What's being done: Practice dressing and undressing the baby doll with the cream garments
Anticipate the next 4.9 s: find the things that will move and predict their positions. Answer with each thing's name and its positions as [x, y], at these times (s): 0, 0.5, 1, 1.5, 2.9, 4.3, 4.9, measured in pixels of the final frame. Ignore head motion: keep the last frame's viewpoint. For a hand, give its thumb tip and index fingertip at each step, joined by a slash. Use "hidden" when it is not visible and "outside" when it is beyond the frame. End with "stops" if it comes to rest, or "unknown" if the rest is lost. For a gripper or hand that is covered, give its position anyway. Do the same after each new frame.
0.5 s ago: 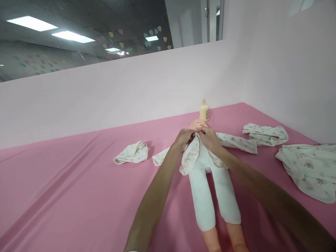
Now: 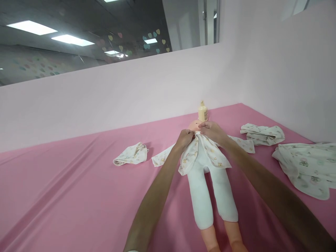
left hand: [195, 133]/[194, 138] [202, 143]/[194, 146] [197, 143]/[195, 147] [189, 138]/[189, 137] [196, 139]/[197, 139] [197, 137]/[198, 136] [198, 137]/[195, 135]
right hand: [202, 130]/[199, 130] [208, 142]/[212, 143] [203, 139]/[204, 140] [202, 137]/[204, 137] [204, 136]/[203, 139] [201, 138]/[198, 143] [201, 136]/[197, 138]

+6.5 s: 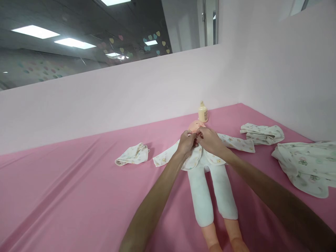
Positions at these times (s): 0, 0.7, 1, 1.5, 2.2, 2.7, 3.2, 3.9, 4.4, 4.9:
cream patterned baby shirt: [202, 148] [202, 149] [204, 148] [205, 142] stops
left hand: [198, 137]/[193, 134] [196, 137]/[195, 134] [202, 149]/[201, 149] [203, 165]/[197, 161] [196, 151]/[198, 150] [201, 150]/[200, 148] [203, 151]/[202, 151] [203, 153]/[202, 154] [201, 156]/[202, 157] [201, 156]/[202, 159]
right hand: [201, 137]/[196, 138] [198, 136]/[195, 134] [203, 136]/[203, 136] [209, 154]/[212, 160] [213, 151]/[210, 155] [213, 148]/[211, 152] [214, 147]/[212, 152] [212, 151]/[209, 154] [211, 154]/[207, 156] [211, 156]/[207, 160]

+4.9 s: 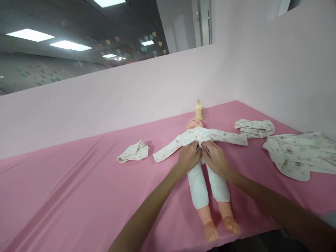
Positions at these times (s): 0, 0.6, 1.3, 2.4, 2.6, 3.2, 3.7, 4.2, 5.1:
right hand: [205, 148]/[202, 152] [203, 151]/[198, 154] [202, 152]/[197, 146] [201, 151]/[198, 146] [203, 148]/[199, 145] [202, 148]/[201, 149] [203, 147]/[203, 151] stops

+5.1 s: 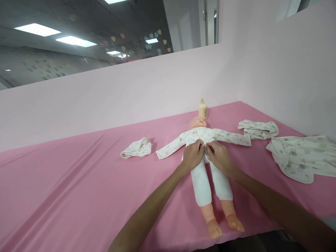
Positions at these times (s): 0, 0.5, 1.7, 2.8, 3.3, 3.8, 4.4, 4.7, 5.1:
left hand: [202, 145]/[203, 150] [203, 146]/[204, 151] [202, 143]/[204, 143] [206, 154]/[204, 151] [204, 157]/[203, 155] [202, 147]/[202, 148] [201, 140]/[200, 145] [202, 147]/[202, 149] [201, 145]/[202, 148]
right hand: [208, 147]/[208, 151] [208, 148]/[210, 152] [208, 146]/[204, 144] [209, 155]/[206, 150] [209, 150]/[207, 151] [213, 145]/[214, 149] [211, 144]/[211, 147] stops

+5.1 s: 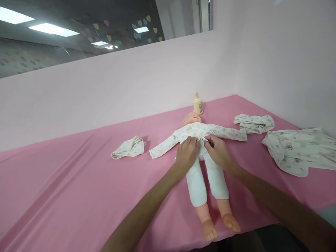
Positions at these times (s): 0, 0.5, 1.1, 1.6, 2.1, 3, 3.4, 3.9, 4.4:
right hand: [205, 142]/[204, 144] [204, 142]/[201, 143] [203, 142]/[201, 143] [201, 144]/[195, 143] [201, 146]/[195, 143] [204, 148]/[196, 145] [204, 148]/[196, 145] [203, 148]/[196, 145] [202, 148]/[196, 142]

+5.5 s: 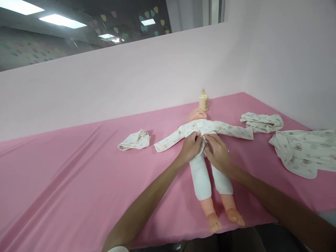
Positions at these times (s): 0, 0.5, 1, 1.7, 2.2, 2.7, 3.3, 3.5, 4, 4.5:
cream patterned baby shirt: [203, 131] [203, 131] [203, 131] [203, 132] [206, 134] [209, 133] [209, 132] [209, 133] [212, 134] [212, 134]
cream patterned baby pants: [136, 141] [136, 141] [136, 141] [136, 141] [136, 141] [136, 141] [136, 139] [137, 139] [159, 130] [204, 167]
left hand: [201, 136]/[201, 141] [201, 137]/[202, 141] [201, 138]/[202, 138] [201, 138]/[202, 138] [186, 128]/[187, 129] [168, 142]/[168, 144] [146, 142]/[139, 139] [140, 143]/[139, 143] [150, 132]/[151, 129] [178, 171]/[163, 152]
right hand: [208, 144]/[201, 137] [207, 145]/[201, 138] [207, 146]/[202, 141] [207, 146]/[201, 141] [206, 146]/[200, 141] [206, 146]/[201, 142] [206, 146]/[200, 141] [206, 146]/[200, 141] [202, 148]/[200, 141] [207, 163]/[202, 160]

